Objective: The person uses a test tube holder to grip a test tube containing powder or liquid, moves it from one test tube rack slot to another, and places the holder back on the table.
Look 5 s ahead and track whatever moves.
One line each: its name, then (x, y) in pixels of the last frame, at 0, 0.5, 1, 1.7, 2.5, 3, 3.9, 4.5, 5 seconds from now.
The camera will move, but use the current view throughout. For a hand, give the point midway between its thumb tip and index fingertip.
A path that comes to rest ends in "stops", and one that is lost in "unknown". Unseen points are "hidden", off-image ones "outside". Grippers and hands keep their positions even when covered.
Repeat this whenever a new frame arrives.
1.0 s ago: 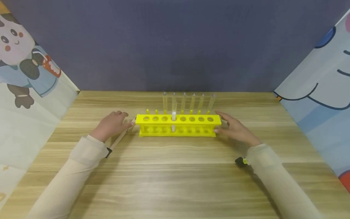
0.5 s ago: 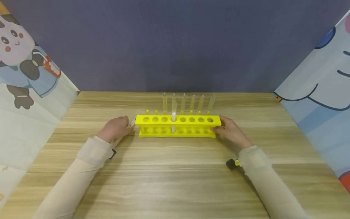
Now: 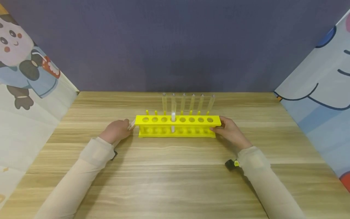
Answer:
wooden test tube holder: (128, 128) (128, 128) (126, 126) (123, 117) (121, 111) (128, 109) (139, 105) (147, 102) (154, 102)
left hand: (129, 129) (128, 130) (125, 129) (122, 120) (122, 113) (130, 109) (141, 105) (149, 102) (155, 102)

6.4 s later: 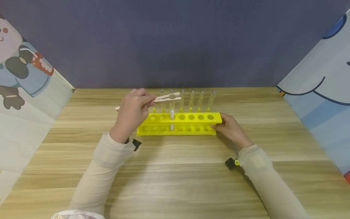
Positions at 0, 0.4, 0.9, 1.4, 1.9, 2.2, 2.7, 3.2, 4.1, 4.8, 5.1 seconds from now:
wooden test tube holder: (155, 100) (155, 100) (156, 102) (156, 105) (157, 108) (156, 109) (156, 111) (156, 114) (157, 117) stops
left hand: (156, 100) (157, 101) (157, 102) (156, 105) (155, 108) (155, 110) (154, 114) (152, 117) (158, 119) stops

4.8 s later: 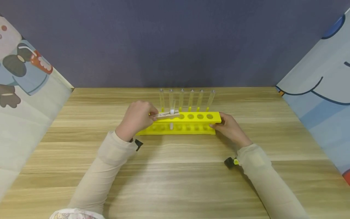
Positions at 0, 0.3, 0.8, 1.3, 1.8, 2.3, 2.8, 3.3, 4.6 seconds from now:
wooden test tube holder: (156, 116) (156, 116) (155, 115) (155, 112) (155, 111) (156, 109) (154, 106) (152, 104) (152, 100)
glass test tube with white powder: (172, 113) (173, 113) (173, 112) (172, 109) (172, 107) (173, 106) (172, 102) (171, 100) (171, 97)
left hand: (156, 121) (157, 120) (157, 117) (152, 116) (156, 113) (156, 111) (156, 108) (154, 105) (153, 101)

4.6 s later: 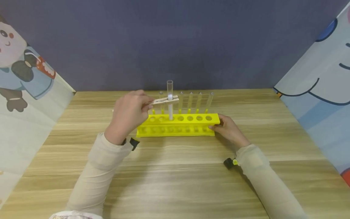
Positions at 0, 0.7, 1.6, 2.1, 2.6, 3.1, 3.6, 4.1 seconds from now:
wooden test tube holder: (152, 102) (158, 101) (162, 103) (164, 106) (164, 110) (166, 112) (165, 115) (166, 116)
glass test tube with white powder: (170, 99) (176, 98) (180, 101) (181, 104) (181, 108) (181, 111) (181, 113) (182, 115)
left hand: (153, 103) (160, 102) (163, 104) (164, 107) (165, 110) (166, 115) (166, 116) (166, 119)

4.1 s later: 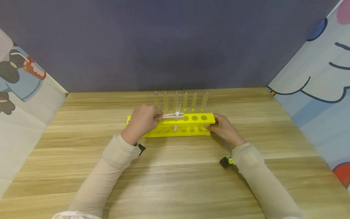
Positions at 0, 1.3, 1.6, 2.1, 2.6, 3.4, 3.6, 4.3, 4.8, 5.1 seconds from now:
wooden test tube holder: (161, 117) (162, 111) (162, 109) (162, 104) (154, 105) (142, 105) (137, 107) (121, 111) (115, 115) (115, 118)
left hand: (161, 120) (158, 114) (160, 112) (161, 106) unknown

